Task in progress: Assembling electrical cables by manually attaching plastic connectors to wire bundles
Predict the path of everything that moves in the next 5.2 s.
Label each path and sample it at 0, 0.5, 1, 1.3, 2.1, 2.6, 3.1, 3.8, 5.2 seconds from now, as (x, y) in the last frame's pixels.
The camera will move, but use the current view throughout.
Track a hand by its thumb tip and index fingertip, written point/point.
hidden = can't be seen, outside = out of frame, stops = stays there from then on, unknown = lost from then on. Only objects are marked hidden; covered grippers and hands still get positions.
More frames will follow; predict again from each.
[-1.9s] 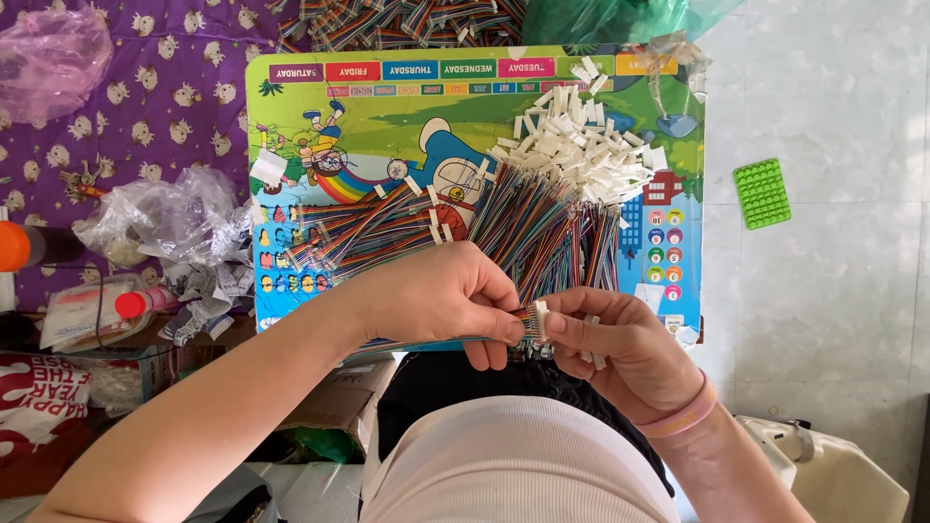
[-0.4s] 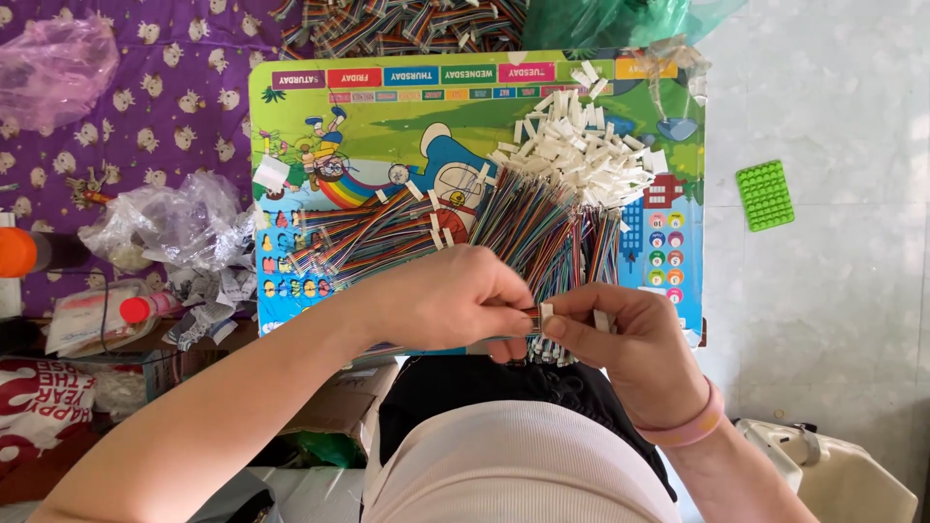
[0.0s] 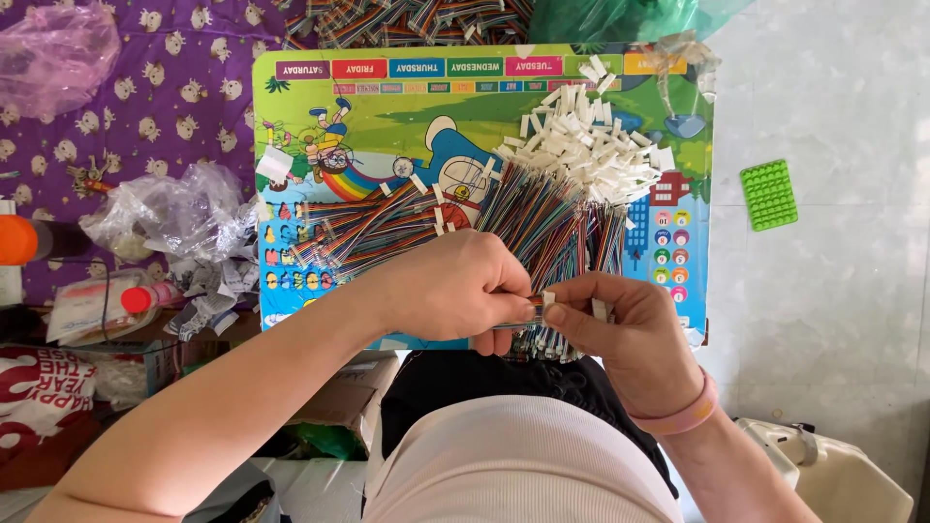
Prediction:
multicolored ribbon cable: (453, 324) (457, 296) (455, 300) (446, 295) (370, 215) hidden hidden hidden hidden
multicolored ribbon cable: hidden hidden hidden hidden hidden (486, 246) (513, 211) (483, 310) (470, 330)
white plastic connector: (548, 302) (550, 281) (546, 289) (541, 282) hidden hidden hidden hidden hidden
handful of white connectors: (599, 311) (600, 298) (596, 300) (588, 298) (591, 278) hidden hidden hidden hidden
left hand: (527, 312)/(515, 350) (527, 288)/(508, 316) (519, 289)/(494, 309) (520, 278)/(498, 300) (412, 195)/(409, 186) (483, 225)/(480, 235) (506, 277)/(518, 268) (538, 275)/(514, 302) (530, 289)/(530, 301)
right hand: (546, 311)/(548, 301) (547, 297)/(548, 283) (545, 294)/(543, 282) (538, 290)/(536, 276) (582, 230)/(558, 221) (510, 286)/(500, 295) (498, 299)/(502, 325) (562, 226)/(526, 240) (550, 240)/(511, 287)

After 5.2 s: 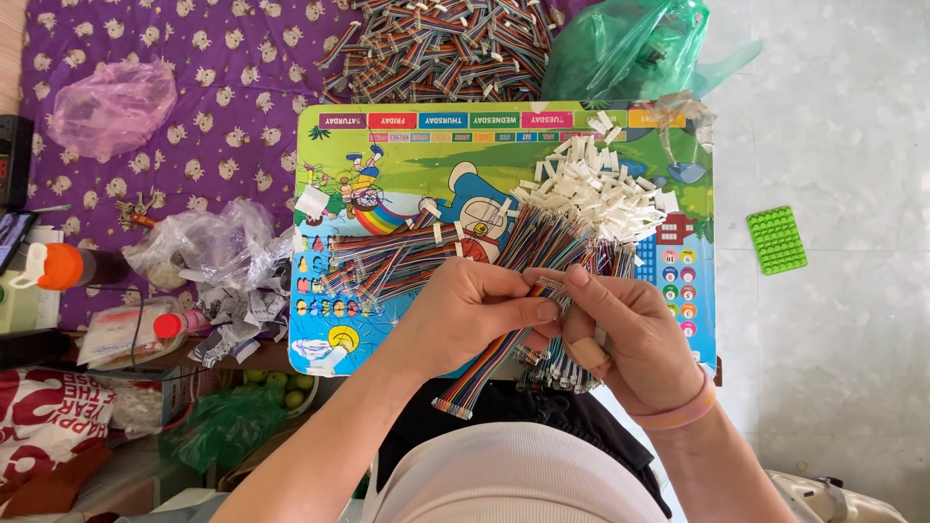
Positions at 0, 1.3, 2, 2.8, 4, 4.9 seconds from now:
multicolored ribbon cable: (497, 349) (474, 308) (472, 349) (465, 353) (454, 347) (451, 343)
white plastic connector: hidden hidden (548, 340) (553, 338) (544, 336) (533, 326)
handful of white connectors: hidden (576, 314) (578, 371) (590, 365) (589, 366) (576, 328)
left hand: (550, 313)/(550, 324) (524, 277)/(535, 281) (537, 348)/(550, 353) (536, 347)/(527, 364) (527, 345)/(528, 355) (519, 336)/(504, 357)
right hand: (568, 269)/(533, 311) (589, 285)/(547, 254) (547, 341)/(526, 328) (562, 347)/(543, 332) (557, 342)/(544, 329) (538, 331)/(537, 327)

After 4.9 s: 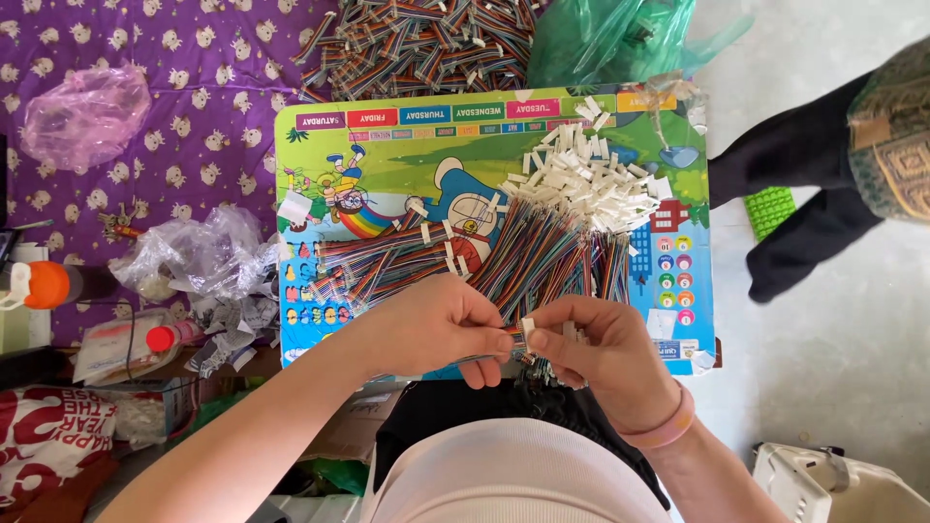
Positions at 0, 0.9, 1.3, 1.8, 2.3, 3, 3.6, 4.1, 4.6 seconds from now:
multicolored ribbon cable: (443, 356) (448, 335) (455, 336) (449, 332) (409, 288) hidden hidden hidden hidden
multicolored ribbon cable: hidden hidden hidden hidden hidden (607, 290) (582, 231) (561, 249) (546, 246)
white plastic connector: (527, 333) (528, 304) (530, 316) (526, 321) (479, 264) hidden hidden hidden hidden
left hand: (512, 346)/(498, 368) (514, 322)/(491, 353) (500, 304)/(496, 324) (501, 312)/(487, 324) (480, 271)/(484, 260) (582, 318)/(612, 311) (587, 299)/(582, 307) (592, 300)/(606, 297) (583, 277)/(595, 291)
right hand: (532, 338)/(531, 333) (528, 316)/(526, 307) (530, 322)/(527, 314) (526, 329)/(523, 321) (591, 344)/(621, 339) (627, 347)/(632, 358) (577, 321)/(568, 333) (566, 314)/(558, 330) (553, 312)/(550, 334)

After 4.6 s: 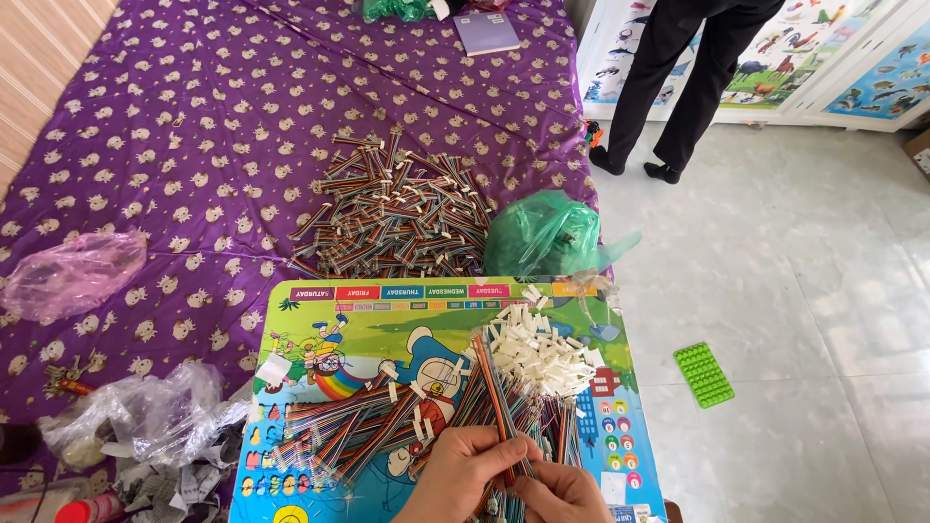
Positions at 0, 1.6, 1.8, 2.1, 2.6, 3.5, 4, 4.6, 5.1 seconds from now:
multicolored ribbon cable: (500, 411) (485, 436) (483, 444) (482, 453) (501, 496) (496, 509) stops
left hand: (529, 440)/(541, 453) (489, 403)/(502, 407) (477, 389)/(491, 391) (475, 394)/(489, 393) (533, 467)/(527, 477) (532, 475)/(535, 486) stops
right hand: (509, 475)/(507, 498) (502, 498)/(487, 508) (500, 502)/(491, 518) (512, 487)/(498, 495) (526, 446)/(514, 442) (516, 457)/(512, 457) stops

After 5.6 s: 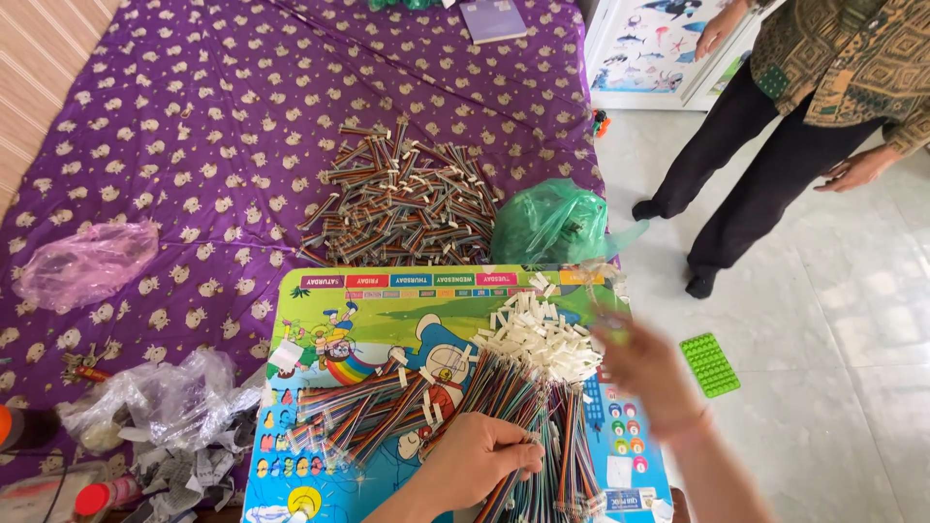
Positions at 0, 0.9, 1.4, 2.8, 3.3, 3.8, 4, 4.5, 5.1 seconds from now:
multicolored ribbon cable: (506, 491) (497, 422) (510, 396) (502, 418) (502, 401) (485, 447) (485, 464) (480, 475) (481, 475)
left hand: (539, 447)/(544, 461) (502, 374)/(513, 376) (531, 430)/(542, 432) (509, 389)/(521, 389) (507, 376)/(517, 372) (504, 379)/(515, 385) (518, 394)/(524, 418) (520, 411)/(524, 426) (523, 414)/(524, 432)

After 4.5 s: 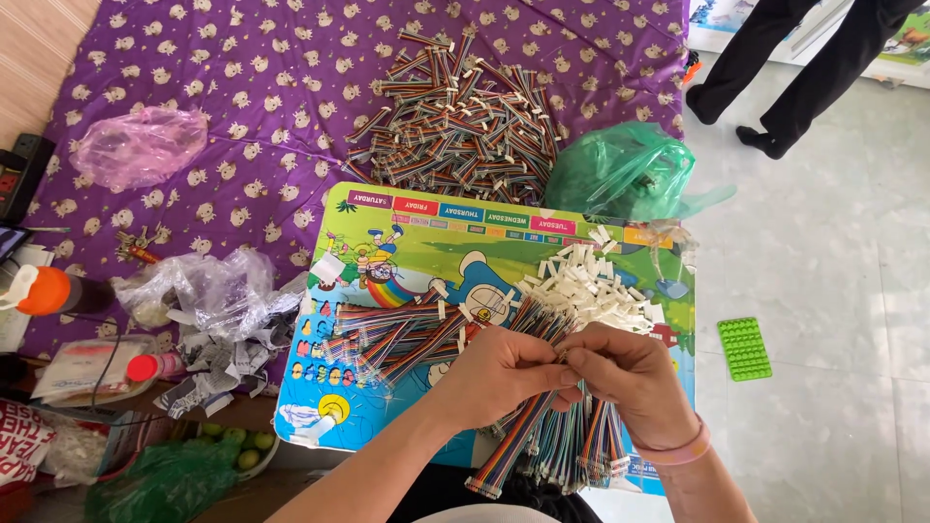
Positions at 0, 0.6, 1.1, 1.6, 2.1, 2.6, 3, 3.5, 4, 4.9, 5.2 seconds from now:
multicolored ribbon cable: (520, 429) (521, 429) (519, 430) (518, 430) (520, 433) (502, 402) (495, 418) (491, 434) (485, 429) (477, 423) (474, 423)
white plastic connector: hidden hidden hidden hidden hidden hidden (580, 375) (568, 403) (557, 406) (568, 411) (565, 412)
handful of white connectors: hidden hidden hidden hidden hidden (592, 389) (592, 409) (590, 426) (588, 443) (599, 443) (598, 445)
left hand: (576, 374)/(576, 389) (578, 377)/(575, 395) (578, 377)/(578, 393) (581, 372)/(576, 394) (575, 371)/(576, 385) (559, 362)/(564, 378) (558, 391)/(566, 401) (558, 413)/(564, 427) (564, 428)/(568, 436) (556, 425)/(552, 437) (555, 428)/(547, 440)
right hand: (571, 356)/(559, 354) (576, 362)/(566, 361) (570, 364)/(570, 366) (568, 358)/(571, 366) (578, 348)/(558, 348) (584, 345)/(564, 337) (577, 386)/(569, 360) (564, 419)/(555, 388) (567, 419)/(557, 399) (574, 422)/(559, 405) (573, 424)/(556, 407)

